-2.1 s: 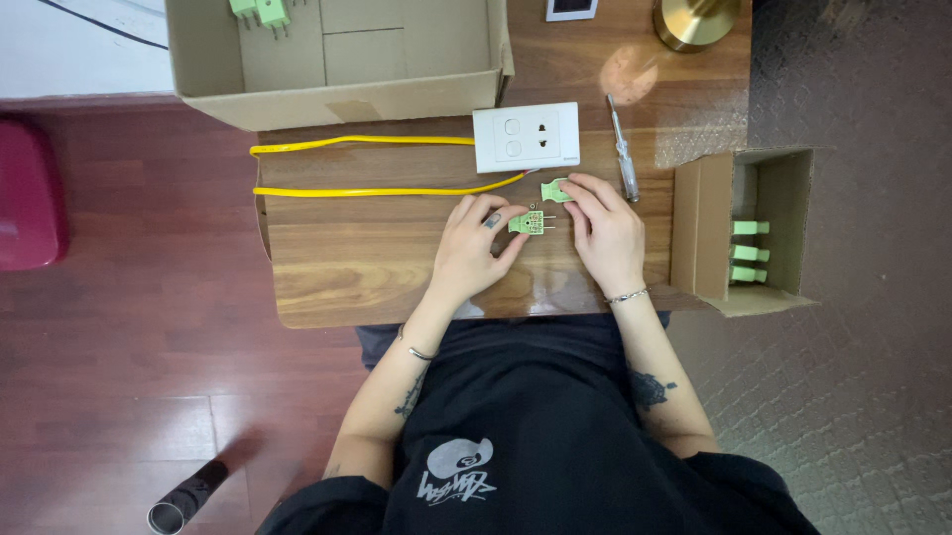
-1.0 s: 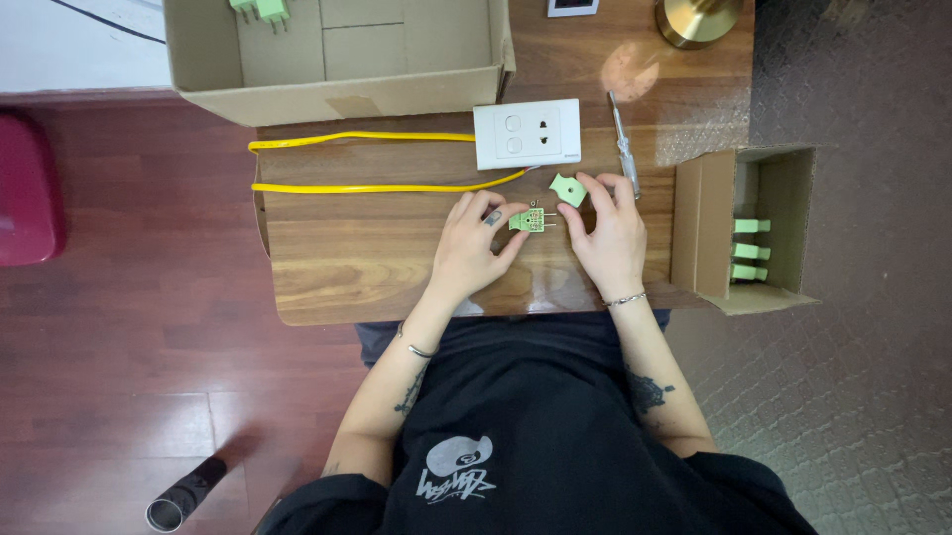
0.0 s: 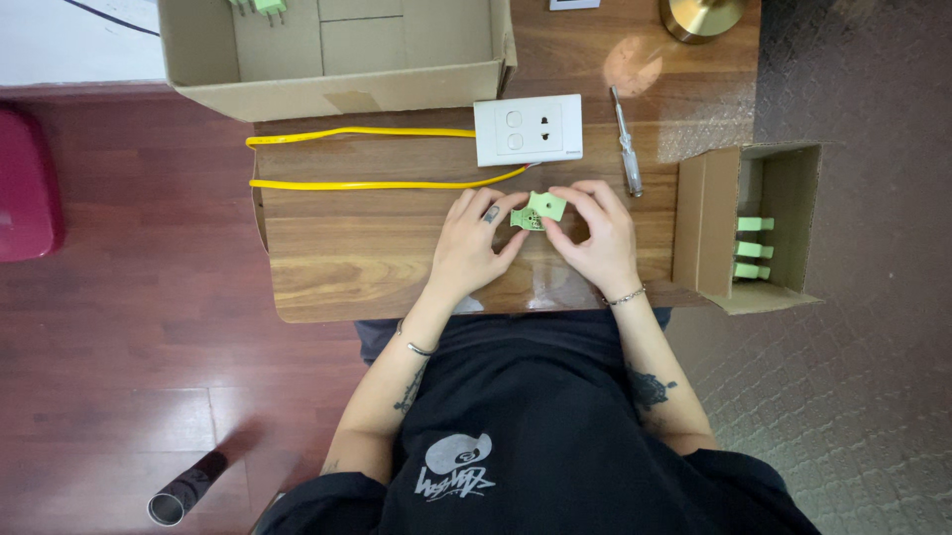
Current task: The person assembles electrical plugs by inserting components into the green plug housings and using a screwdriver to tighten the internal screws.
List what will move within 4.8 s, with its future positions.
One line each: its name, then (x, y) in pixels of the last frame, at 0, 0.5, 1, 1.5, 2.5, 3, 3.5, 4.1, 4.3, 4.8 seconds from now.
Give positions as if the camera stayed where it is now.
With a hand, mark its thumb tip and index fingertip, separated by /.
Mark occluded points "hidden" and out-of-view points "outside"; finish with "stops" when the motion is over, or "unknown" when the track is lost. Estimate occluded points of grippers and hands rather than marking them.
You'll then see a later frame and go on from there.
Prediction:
green plug cover: (547, 205) (530, 217) stops
left hand: (524, 233)/(526, 199) (522, 234)/(524, 196) (521, 236)/(525, 198) (522, 234)/(525, 198) (525, 237)/(527, 202) (521, 226)/(522, 215) (518, 235)/(525, 214) (526, 237)/(529, 209) (507, 226)/(514, 209) (504, 213)/(506, 204)
right hand: (544, 218)/(552, 192) (534, 228)/(534, 203) (533, 230)/(534, 204) (534, 229)/(535, 205) (534, 230)/(535, 206) (540, 227)/(539, 212) stops

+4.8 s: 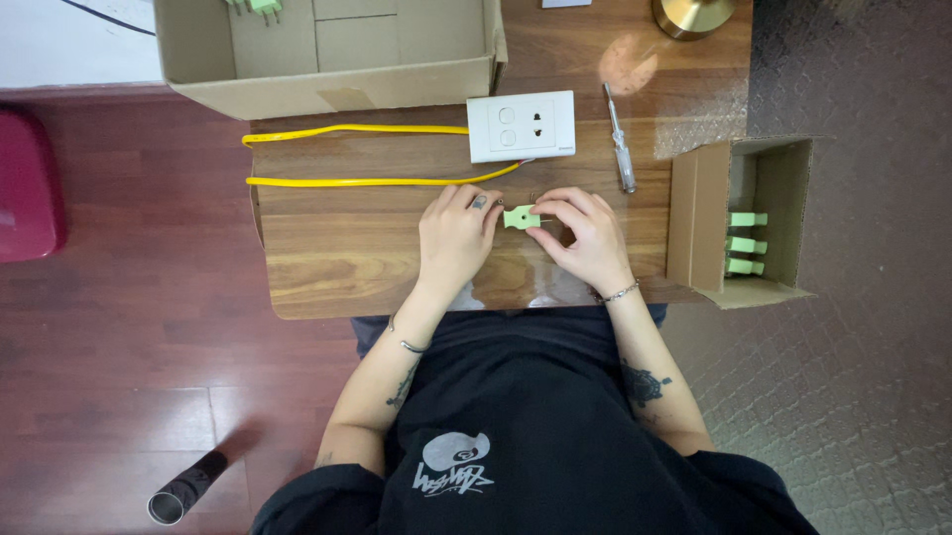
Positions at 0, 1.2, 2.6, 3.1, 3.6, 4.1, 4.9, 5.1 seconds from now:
green plug body with metal prongs: (522, 218) (532, 221) (529, 219) (528, 220) (527, 222) (519, 204) (516, 187) (517, 187)
green plug cover: (522, 217) (532, 219) (529, 217) (528, 219) (527, 219) (518, 201) (516, 187) (517, 187)
left hand: (498, 209)/(499, 201) (520, 222)/(521, 217) (516, 229)/(521, 224) (514, 231)/(524, 216) (508, 234)/(517, 223) (515, 221)/(515, 200) (514, 199)/(514, 187) (513, 200)/(512, 187)
right hand: (530, 228)/(532, 213) (532, 227)/(533, 211) (531, 226)/(532, 208) (531, 228)/(532, 207) (530, 231)/(535, 208) (566, 205)/(547, 193) (535, 192)/(536, 194) (537, 190)/(538, 192)

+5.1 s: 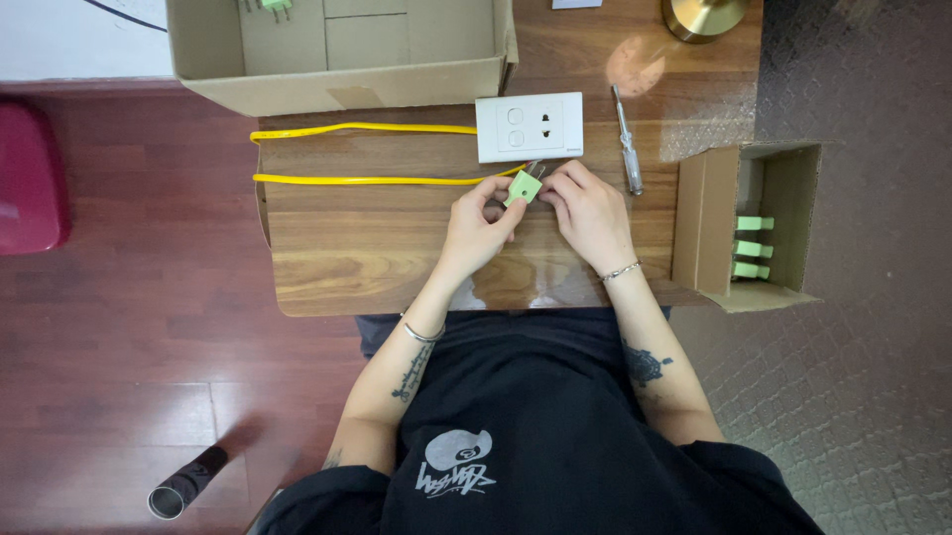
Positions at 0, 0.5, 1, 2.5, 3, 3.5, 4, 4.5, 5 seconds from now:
clear-handled screwdriver: (626, 141) (626, 141) (626, 141) (626, 195) (573, 219) stops
right hand: (544, 192)/(545, 194) (538, 197)/(542, 198) (528, 200)/(540, 197) (632, 208)/(637, 197) (590, 235)/(579, 225) (584, 237)/(573, 230) (585, 238)/(572, 232) (586, 237)/(573, 229) (572, 229)/(586, 227)

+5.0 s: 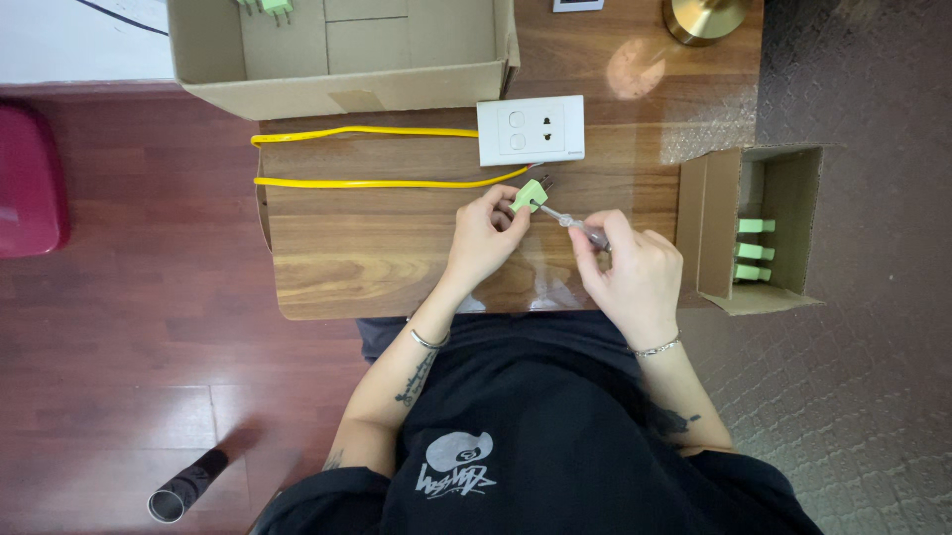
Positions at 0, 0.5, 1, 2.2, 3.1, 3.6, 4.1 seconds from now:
right hand: (575, 234)/(589, 231) (580, 231)/(586, 208) (576, 225)/(584, 200) (579, 224)/(595, 208) (577, 221)/(586, 198) (581, 223)/(593, 198) (584, 230)/(587, 214)

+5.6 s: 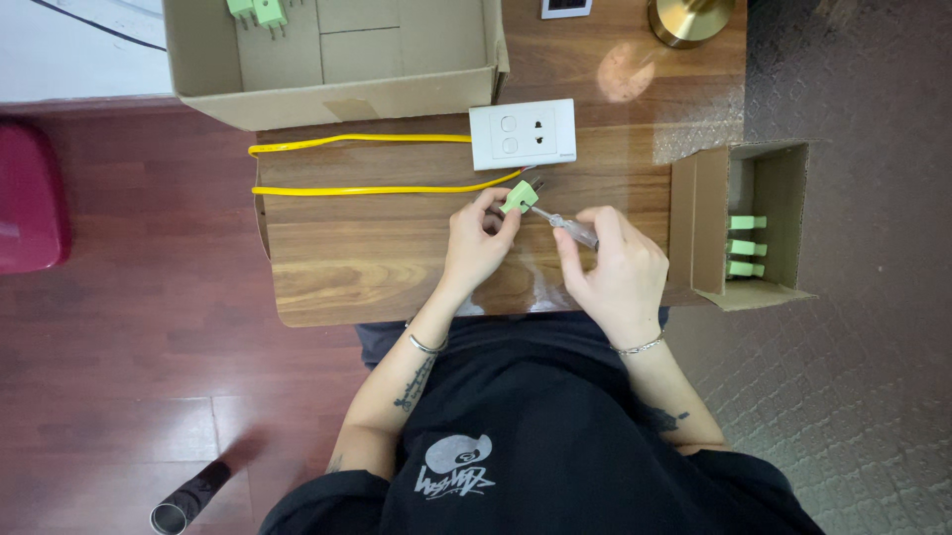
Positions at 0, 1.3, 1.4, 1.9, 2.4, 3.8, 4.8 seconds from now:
clear-handled screwdriver: (564, 224) (560, 227) (558, 226) (558, 225) (567, 224) (606, 151) (611, 150)
left hand: (513, 212)/(514, 196) (513, 214)/(515, 203) (512, 214)/(515, 203) (512, 215)/(516, 204) (517, 213)/(518, 202) (518, 216)/(519, 201) (745, 228)/(769, 204)
right hand: (563, 230)/(581, 230) (558, 238)/(566, 232) (560, 239)/(566, 232) (559, 228)/(575, 231) (570, 230)/(587, 232) (610, 165)/(620, 158) (625, 164)/(630, 163)

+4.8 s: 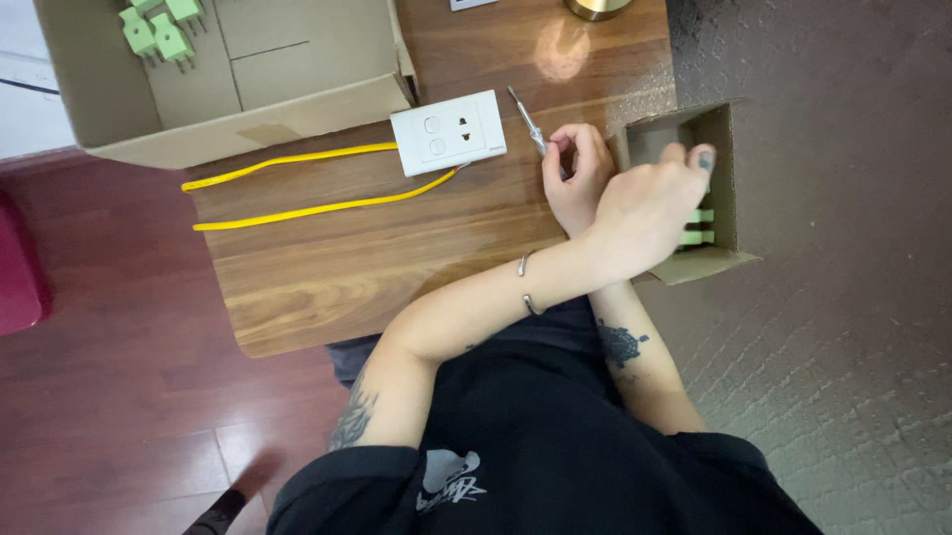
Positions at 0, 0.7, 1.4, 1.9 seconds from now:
left hand: (675, 192)/(693, 165) (664, 194)/(668, 197) (674, 190)/(681, 193) (677, 176)/(686, 191)

